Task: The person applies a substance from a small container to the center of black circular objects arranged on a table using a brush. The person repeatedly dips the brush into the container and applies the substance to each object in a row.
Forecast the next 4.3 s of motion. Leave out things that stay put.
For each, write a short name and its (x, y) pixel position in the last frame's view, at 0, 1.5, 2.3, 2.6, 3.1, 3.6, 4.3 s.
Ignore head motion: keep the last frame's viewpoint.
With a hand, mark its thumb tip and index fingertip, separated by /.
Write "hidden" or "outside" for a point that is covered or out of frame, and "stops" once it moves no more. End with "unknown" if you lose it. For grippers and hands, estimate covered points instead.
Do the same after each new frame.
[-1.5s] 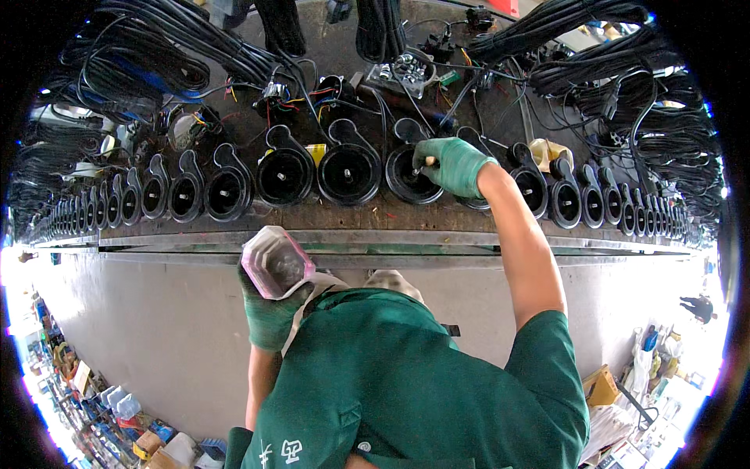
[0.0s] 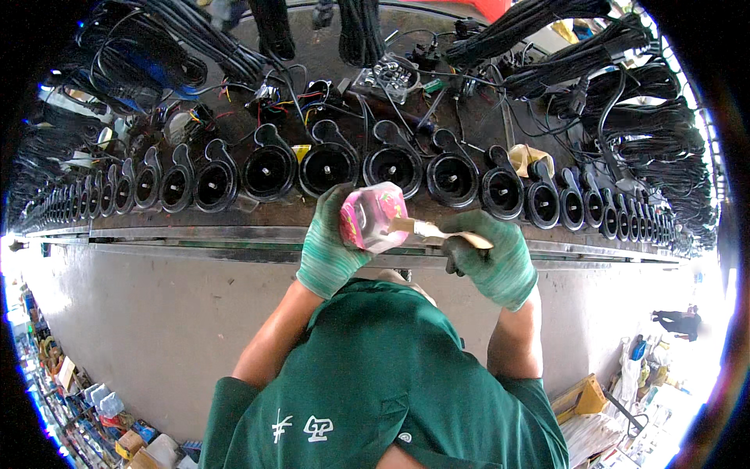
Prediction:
small pink plastic container: (375, 218) (340, 237) (368, 237) (383, 241) (355, 225) (340, 219) (340, 219)
wooden-handled brush: (436, 231) (460, 180) (532, 196) (494, 209) (372, 235) (341, 215) (341, 215)
black round pump housing: (452, 178) (452, 178) (452, 178) (452, 178) (452, 178) (448, 187) (463, 251)
left hand: (387, 246)/(352, 188) (365, 263)/(320, 222) (390, 267)/(348, 223) (391, 267)/(365, 222) (373, 246)/(352, 209) (332, 262)/(307, 237) (460, 287)/(467, 236)
right hand: (452, 245)/(446, 230) (461, 187)/(455, 180) (544, 209)/(542, 202) (526, 225)/(511, 219) (386, 248)/(383, 225) (432, 153)/(443, 134) (436, 319)/(445, 307)

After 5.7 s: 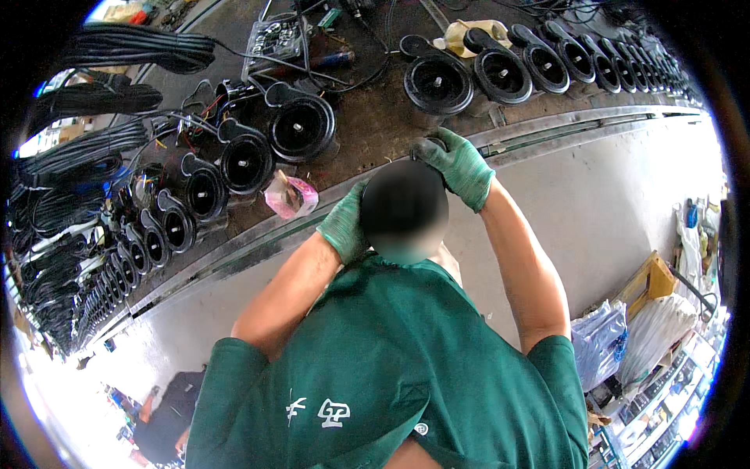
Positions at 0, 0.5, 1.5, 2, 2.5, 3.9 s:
thin metal rod: (389, 48) (389, 48) (389, 48) (389, 48) hidden (405, 153)
black round pump housing: (404, 209) (397, 200) (382, 153) (371, 150) stops
left hand: (381, 179)/(403, 175) (365, 182)/(387, 181) (377, 167)/(366, 149) (360, 175)/(353, 162) (336, 234)/(324, 220) (367, 174)/(343, 151)
right hand: (414, 144)/(416, 147) (410, 140)/(409, 144) (413, 150)/(417, 144) (474, 94)/(472, 77) (420, 52)/(418, 48) (409, 160)/(401, 151)

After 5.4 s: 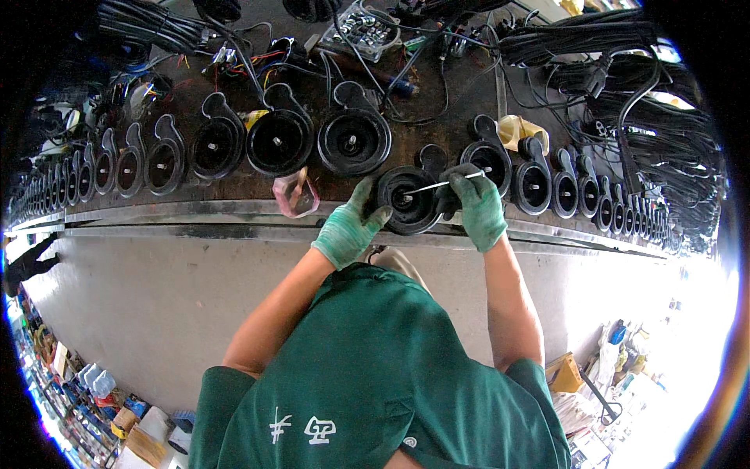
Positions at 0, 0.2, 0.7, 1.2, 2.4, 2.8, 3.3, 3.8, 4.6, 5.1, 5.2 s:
thin metal rod: (445, 183) (438, 175) (431, 181) (488, 191) (421, 222) (416, 224) (464, 213) (411, 219) (415, 237) (479, 235) (470, 238)
left hand: (388, 212)/(370, 176) (387, 213)/(372, 178) (389, 214)/(374, 180) (388, 212)/(372, 175) (385, 215)/(371, 181) (382, 216)/(365, 181) (383, 214)/(365, 183) (381, 216)/(366, 183) (383, 214)/(368, 182) (340, 251)/(335, 222) (328, 252)/(325, 230)
right hand: (451, 180)/(443, 179) (441, 167)/(434, 171) (431, 180)/(425, 181) (497, 195)/(488, 190) (426, 227)/(425, 212) (421, 233)/(421, 215) (487, 219)/(474, 209) (417, 227)/(414, 210) (421, 254)/(422, 232) (487, 239)/(480, 229) (472, 239)/(468, 230)

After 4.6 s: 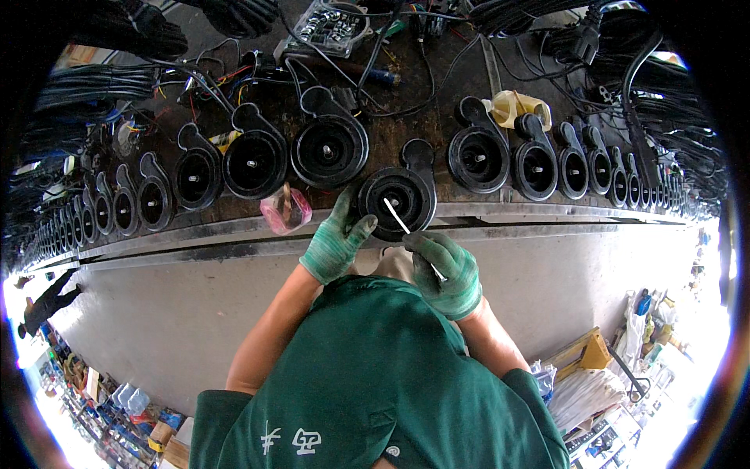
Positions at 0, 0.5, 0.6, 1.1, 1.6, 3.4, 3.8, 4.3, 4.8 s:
small pink plastic container: (285, 210) (285, 210) (285, 210) (285, 210) (285, 210) (309, 238) (341, 233) (388, 221) (397, 220)
wooden-handled brush: (286, 205) (286, 205) (286, 205) (286, 205) (286, 205) (327, 228) (387, 228) (462, 227) (473, 243)
thin metal rod: (412, 238) (483, 227) (475, 230) (481, 151) (513, 154) (462, 77) stops
black round pump housing: (396, 202) (395, 202) (395, 202) (395, 200) (401, 166) (408, 151) stops
left hand: (375, 220)/(357, 186) (340, 259)/(333, 229) (328, 261)/(324, 238) (382, 216)/(375, 189) (395, 182)/(381, 162) (330, 252)/(290, 220) (364, 246)/(319, 211) (397, 237)/(364, 200) (411, 245)/(377, 198)
right hand: (415, 260)/(412, 239) (488, 236)/(480, 225) (473, 236)/(468, 226) (494, 172)/(487, 155) (536, 177)/(533, 157) (334, 240)/(336, 220) (379, 235)/(396, 228) (482, 233)/(471, 220) (491, 262)/(486, 253)

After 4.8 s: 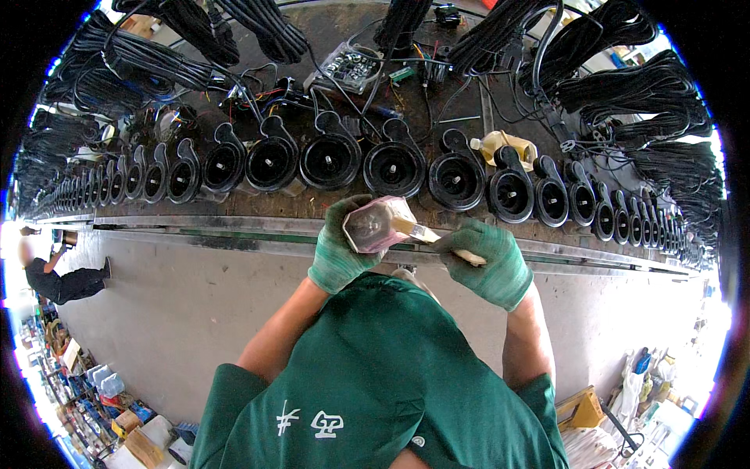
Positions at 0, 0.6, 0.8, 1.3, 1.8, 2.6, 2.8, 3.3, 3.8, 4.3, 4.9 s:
small pink plastic container: (377, 225) (371, 237) (367, 240) (368, 235) (366, 219) (348, 235) (357, 236) (390, 237) (389, 246) (390, 244) (467, 258)
wooden-handled brush: (436, 242) (435, 248) (434, 247) (440, 248) (485, 210) (463, 181) (473, 179) (539, 207) (513, 185) (549, 195) (566, 203)
left hand: (388, 248)/(361, 200) (380, 259)/(353, 214) (379, 264)/(351, 219) (380, 258)/(351, 215) (379, 247)/(351, 203) (362, 259)/(330, 222) (368, 261)/(337, 221) (394, 256)/(371, 218) (398, 269)/(379, 228) (395, 268)/(374, 227) (461, 273)/(436, 237)
right hand: (452, 259)/(444, 246) (448, 269)/(444, 247) (446, 274)/(441, 251) (456, 265)/(450, 248) (500, 217)/(492, 211) (460, 188)/(458, 181) (475, 185)/(470, 175) (543, 214)/(544, 207) (509, 181)/(509, 179) (552, 202)/(551, 196) (577, 204)/(575, 199)

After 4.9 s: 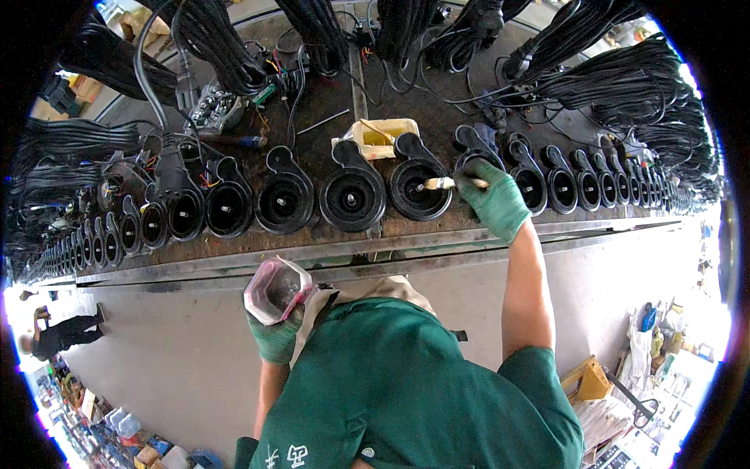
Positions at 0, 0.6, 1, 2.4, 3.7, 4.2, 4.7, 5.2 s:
small pink plastic container: (278, 290) (335, 256) (318, 251) (318, 250) (318, 250) (318, 250) (318, 250) (326, 256)
wooden-handled brush: (452, 183) (400, 254) (335, 256) (327, 252) (327, 252) (327, 252) (327, 252) (348, 250)
black round pump housing: (421, 188) (421, 188) (421, 188) (437, 245) (426, 219) (421, 198) stops
left hand: (304, 298)/(268, 268) (346, 274)/(323, 247) (336, 270)/(315, 236) (432, 284)/(430, 238) (425, 232)/(418, 214) (416, 212)/(419, 209) (323, 286)/(294, 269) (341, 262)/(321, 240)
right hand: (460, 182)/(459, 175) (420, 259)/(411, 248) (354, 264)/(349, 247) (431, 303)/(433, 294) (405, 177)/(413, 160) (394, 158)/(399, 138) (360, 273)/(352, 249) (349, 260)/(348, 244)

